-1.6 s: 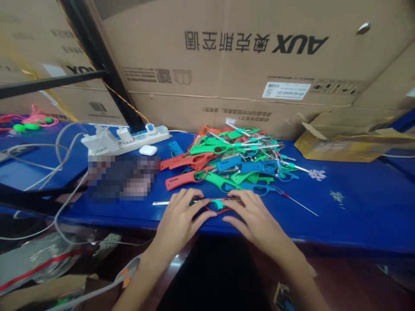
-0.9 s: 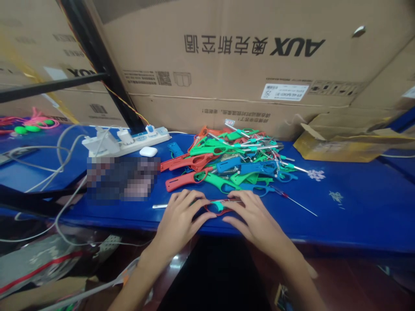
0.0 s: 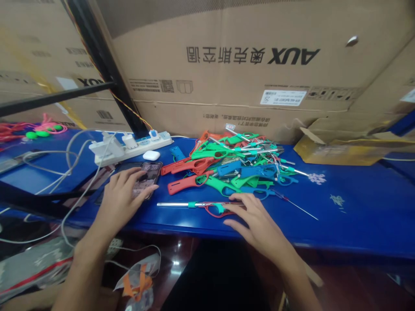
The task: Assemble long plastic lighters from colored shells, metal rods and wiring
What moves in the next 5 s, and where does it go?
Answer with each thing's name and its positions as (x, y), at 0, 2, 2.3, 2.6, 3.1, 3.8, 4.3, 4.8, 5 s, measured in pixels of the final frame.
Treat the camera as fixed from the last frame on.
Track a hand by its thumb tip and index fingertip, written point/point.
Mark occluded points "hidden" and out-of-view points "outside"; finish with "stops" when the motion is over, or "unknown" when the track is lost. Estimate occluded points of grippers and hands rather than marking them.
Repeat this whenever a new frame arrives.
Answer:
red plastic shell half: (202, 164) (202, 164) (202, 164) (202, 164) (202, 164) (202, 164) (202, 163) (239, 196) (274, 211)
left hand: (155, 185)/(149, 172) (178, 193)/(184, 199) (178, 193)/(184, 198) (180, 193)/(186, 199) (187, 190)/(185, 180) (204, 170)/(200, 162) (198, 169)/(198, 171) (204, 201)/(205, 208) (240, 235)/(243, 241)

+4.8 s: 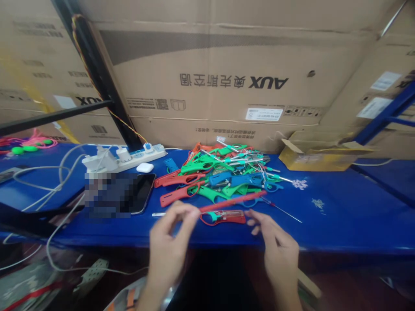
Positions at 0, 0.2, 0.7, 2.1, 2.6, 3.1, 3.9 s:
red plastic shell half: (228, 203) (261, 215) (228, 205) (237, 205) (236, 203) (227, 219) (211, 221)
left hand: (196, 209)/(197, 216) (231, 240)/(234, 246) (199, 215)/(199, 204) (208, 228)/(208, 216) (208, 229)/(204, 217) (208, 229)/(202, 218) (204, 222)/(205, 217)
right hand: (260, 218)/(247, 214) (239, 229)/(234, 212) (235, 212)/(234, 202) (243, 208)/(240, 201) (240, 211)/(238, 200) (233, 222)/(225, 213) (222, 221)/(214, 216)

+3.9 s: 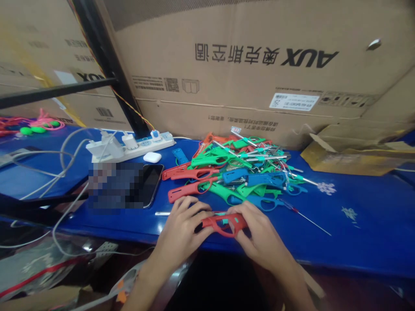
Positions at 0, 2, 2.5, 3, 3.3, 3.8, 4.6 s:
red plastic shell half: (224, 223) (212, 203) (212, 204) (219, 210) (225, 215) (234, 213) (241, 208)
left hand: (216, 224)/(217, 217) (205, 217)/(197, 198) (206, 218)/(197, 199) (210, 225)/(203, 204) (217, 230)/(212, 208) (206, 211)/(210, 203) (219, 229)/(218, 216)

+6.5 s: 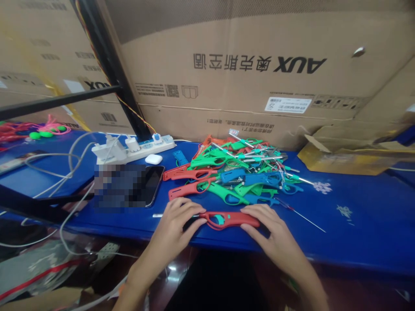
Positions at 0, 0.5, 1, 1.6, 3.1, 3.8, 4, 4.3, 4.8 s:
red lighter body with metal rod: (209, 217) (208, 217) (207, 217) (207, 219) (211, 231) (224, 240) (229, 246) (254, 233) (231, 217)
red plastic shell half: (230, 219) (230, 219) (228, 220) (228, 222) (231, 237) (243, 248) (245, 253) (268, 248) (236, 247)
left hand: (205, 218)/(207, 213) (202, 216)/(207, 213) (202, 217)/(206, 214) (204, 217)/(206, 219) (206, 238)/(210, 229) (214, 243)/(226, 234) (221, 247)/(230, 236) (234, 274)/(254, 263) (233, 217)/(246, 223)
right hand: (243, 224)/(240, 214) (242, 225)/(239, 213) (241, 226)/(237, 214) (240, 227)/(238, 217) (240, 238)/(242, 243) (250, 244)/(242, 245) (250, 248)/(244, 250) (254, 245)/(249, 240) (302, 245)/(294, 237)

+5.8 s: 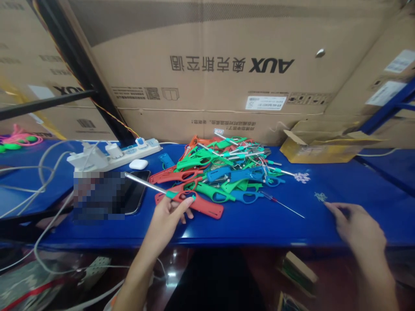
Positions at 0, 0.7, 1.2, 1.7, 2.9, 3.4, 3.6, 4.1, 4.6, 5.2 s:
red lighter body with metal rod: (178, 197) (179, 197) (178, 197) (179, 197) (179, 197) (182, 204) (189, 217) (191, 225) (189, 227) (187, 228)
red plastic shell half: (200, 205) (201, 206) (201, 206) (201, 206) (200, 206) (204, 212) (212, 220) (213, 224) (227, 225) (228, 225)
thin screwdriver with translucent handle: (281, 204) (281, 204) (281, 204) (281, 204) (281, 204) (281, 204) (281, 204) (281, 204) (281, 204) (251, 200)
left hand: (195, 198)/(187, 201) (194, 197)/(189, 202) (194, 197)/(189, 202) (195, 197)/(188, 202) (195, 197)/(188, 204) (189, 199)/(188, 207) (170, 209)/(155, 199) (196, 230)/(186, 208) (232, 230)/(233, 217) (233, 229)/(234, 218)

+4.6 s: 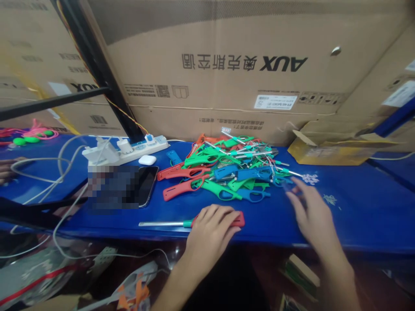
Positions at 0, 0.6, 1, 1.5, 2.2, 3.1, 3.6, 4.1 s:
thin screwdriver with translucent handle: (285, 195) (258, 198) (249, 198) (248, 199) (258, 208) (256, 205) (255, 211) (254, 208)
right hand: (289, 193)/(290, 179) (262, 198)/(273, 182) (254, 198)/(263, 182) (251, 198)/(259, 181) (255, 199)/(264, 183) (253, 201)/(256, 181) (243, 205)/(243, 191) (252, 198)/(243, 181)

